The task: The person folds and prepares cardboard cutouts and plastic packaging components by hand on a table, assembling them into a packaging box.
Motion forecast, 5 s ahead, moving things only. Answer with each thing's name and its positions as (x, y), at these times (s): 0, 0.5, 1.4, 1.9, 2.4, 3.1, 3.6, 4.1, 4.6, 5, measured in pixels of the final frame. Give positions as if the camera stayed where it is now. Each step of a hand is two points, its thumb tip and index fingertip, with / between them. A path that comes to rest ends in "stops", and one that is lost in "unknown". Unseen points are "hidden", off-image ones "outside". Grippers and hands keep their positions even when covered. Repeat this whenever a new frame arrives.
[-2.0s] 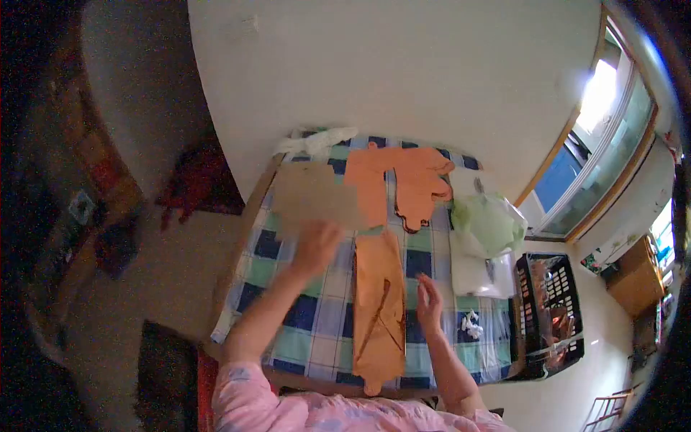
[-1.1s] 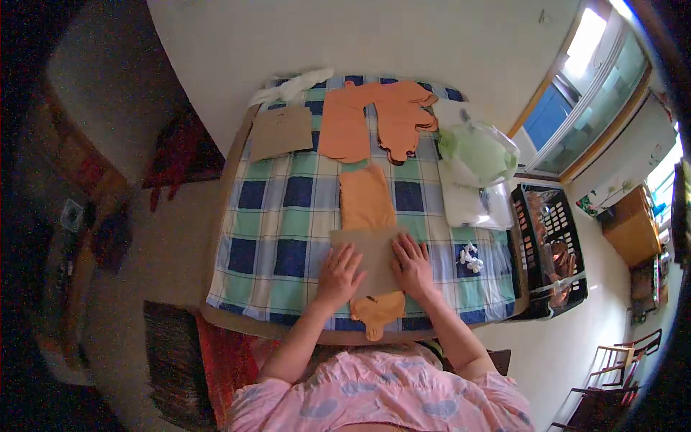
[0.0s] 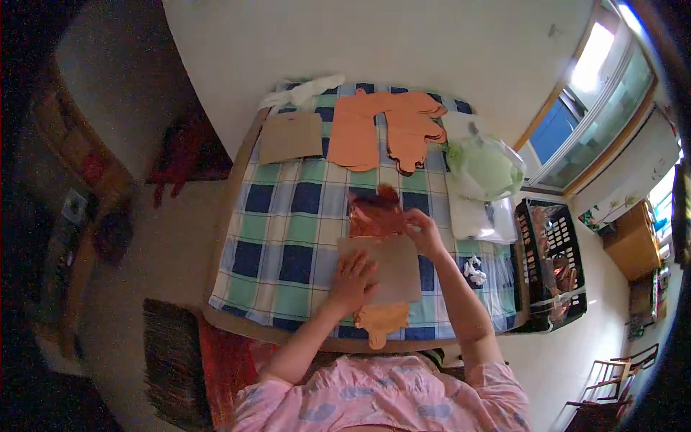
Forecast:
rose-gold foil balloon: (379, 259) (381, 284) stops
left hand: (376, 286)/(374, 263) (379, 288)/(377, 261) (349, 274)/(355, 262) (381, 269)/(377, 245) (381, 269)/(379, 246) (391, 276)/(382, 248) stops
right hand: (403, 226)/(403, 222) (409, 254)/(407, 242) (389, 268)/(385, 250) (391, 271)/(386, 252) (405, 270)/(410, 268) (403, 279)/(408, 273) (403, 285)/(413, 276) (418, 287)/(422, 285) (415, 270)/(420, 260) (418, 254)/(418, 242)

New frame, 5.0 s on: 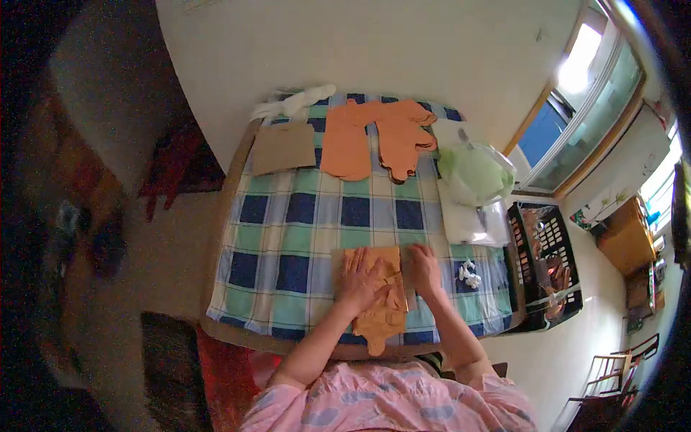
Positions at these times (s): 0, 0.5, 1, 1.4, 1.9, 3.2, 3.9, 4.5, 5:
brown cardboard backing sheet: (374, 280) (373, 275) (392, 275) (386, 320) (379, 305) (376, 289) stops
rose-gold foil balloon: (376, 293) (375, 290) (368, 238) (368, 245) (367, 243) (367, 239) (368, 235) (376, 251) (378, 278)
left hand: (388, 283)/(378, 255) (385, 280)/(378, 253) (379, 242)/(370, 218) (380, 242)/(371, 216) (379, 244)/(370, 218) (379, 243)/(370, 215) (348, 235)/(342, 238) (353, 262)/(351, 259) (347, 283)/(352, 276)
right hand: (413, 260)/(413, 248) (407, 267)/(413, 267) (429, 268)/(430, 269) (426, 302)/(427, 301) (419, 284)/(416, 278) (384, 283)/(382, 267) (382, 282)/(382, 263) (381, 284)/(383, 267) (410, 276)/(409, 264)

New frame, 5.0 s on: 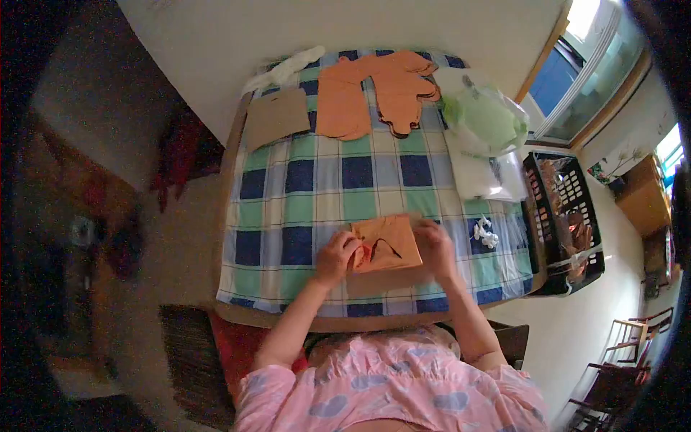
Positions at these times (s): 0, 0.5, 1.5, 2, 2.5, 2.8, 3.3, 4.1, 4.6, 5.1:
left hand: (353, 251)/(358, 243) (342, 249)/(345, 235) (356, 246)/(351, 249) (356, 248)/(353, 250) (353, 247)/(347, 240) (354, 252)/(347, 237) (359, 259)/(355, 239) (354, 271)/(353, 255) (350, 298)/(352, 283) (365, 248)/(352, 224)
right hand: (419, 239)/(418, 225) (379, 247)/(375, 216) (378, 248)/(370, 230) (378, 252)/(367, 231) (377, 249)/(366, 234) (377, 248)/(365, 233) (370, 246)/(357, 232) (360, 236)/(352, 222) (360, 235)/(351, 221) (362, 237)/(357, 219)

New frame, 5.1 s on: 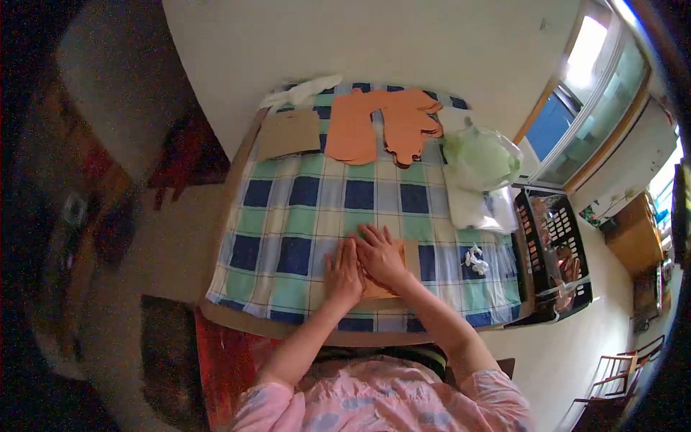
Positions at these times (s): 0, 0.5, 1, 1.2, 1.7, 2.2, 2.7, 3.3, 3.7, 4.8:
brown cardboard backing sheet: (378, 274) (378, 274) (378, 274) (381, 274) (407, 277) (418, 199) (376, 247) (376, 255) (376, 272) (376, 272)
left hand: (361, 265)/(351, 241) (359, 268)/(353, 245) (360, 267)/(352, 245) (361, 265)/(353, 243) (358, 264)/(351, 244) (358, 266)/(351, 245) (357, 266)/(347, 246) (346, 268)/(338, 247) (363, 284)/(355, 261) (372, 276)/(363, 252)
right hand: (360, 254)/(356, 236) (399, 252)/(396, 234) (392, 319)/(384, 304) (417, 316)/(413, 307) (441, 280)/(446, 276) (448, 218)/(447, 216) (413, 255)/(417, 243) (419, 259)/(424, 247) (401, 274)/(406, 248) (389, 267)/(392, 245)

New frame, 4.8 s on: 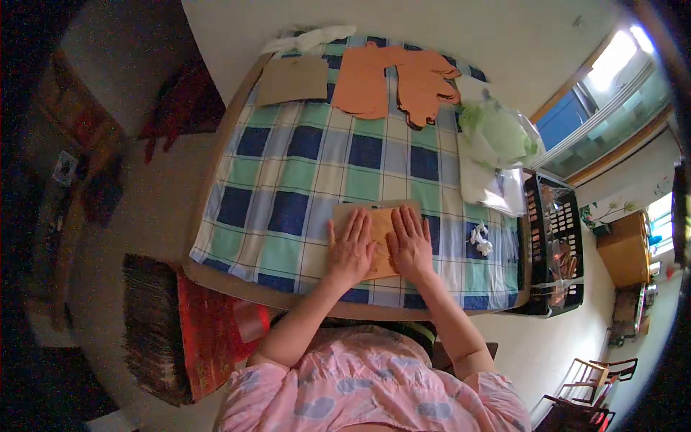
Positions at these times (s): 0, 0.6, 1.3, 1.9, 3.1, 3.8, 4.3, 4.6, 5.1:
clear plastic packaging sleeve: hidden hidden hidden hidden (499, 178) (494, 177) (493, 177) (495, 181) (389, 159)
left hand: (374, 243)/(366, 215) (348, 242)/(344, 239) (357, 236)/(351, 236) (380, 248)/(369, 220) (386, 246)/(385, 216) stops

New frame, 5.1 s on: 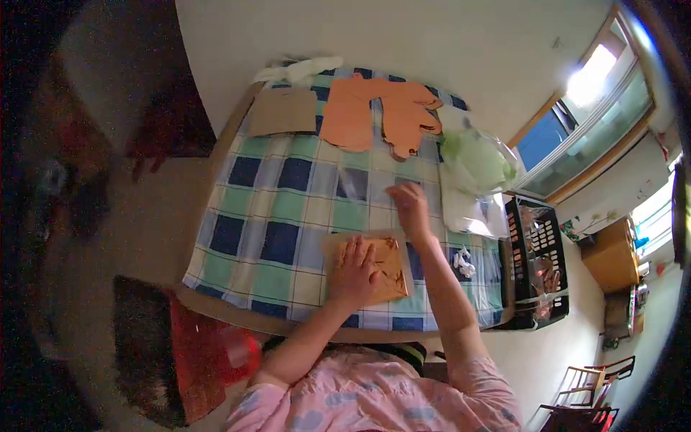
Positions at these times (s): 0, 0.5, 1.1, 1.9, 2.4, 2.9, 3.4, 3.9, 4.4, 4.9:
brown cardboard backing sheet: (367, 267) (367, 267) (383, 271) (409, 262) (370, 276) (370, 266) (369, 266) (369, 254) (363, 247) (360, 249)
rose-gold foil balloon: (375, 270) (375, 271) (386, 272) (416, 263) (376, 277) (373, 268) (372, 268) (374, 254) (367, 246) (365, 249)
clear plastic packaging sleeve: (375, 191) (364, 197) (364, 197) (366, 195) (369, 204) (370, 203) (368, 203) (368, 208) (364, 205) (363, 213)
left hand: (375, 272)/(371, 245) (376, 272)/(371, 245) (347, 214)/(349, 201) (351, 216)/(347, 219) (359, 231)/(365, 223) (367, 240)/(372, 230) (368, 240)/(372, 231) (309, 232)/(305, 219) (350, 221)/(366, 217) (358, 236)/(364, 231)
right hand: (395, 198)/(390, 192) (407, 241)/(413, 241) (411, 254)/(414, 248) (441, 250)/(446, 242) (398, 259)/(413, 247) (395, 249)/(413, 230) (399, 300)/(382, 286) (393, 278)/(379, 262) (392, 281)/(378, 263) (379, 275)/(361, 260)

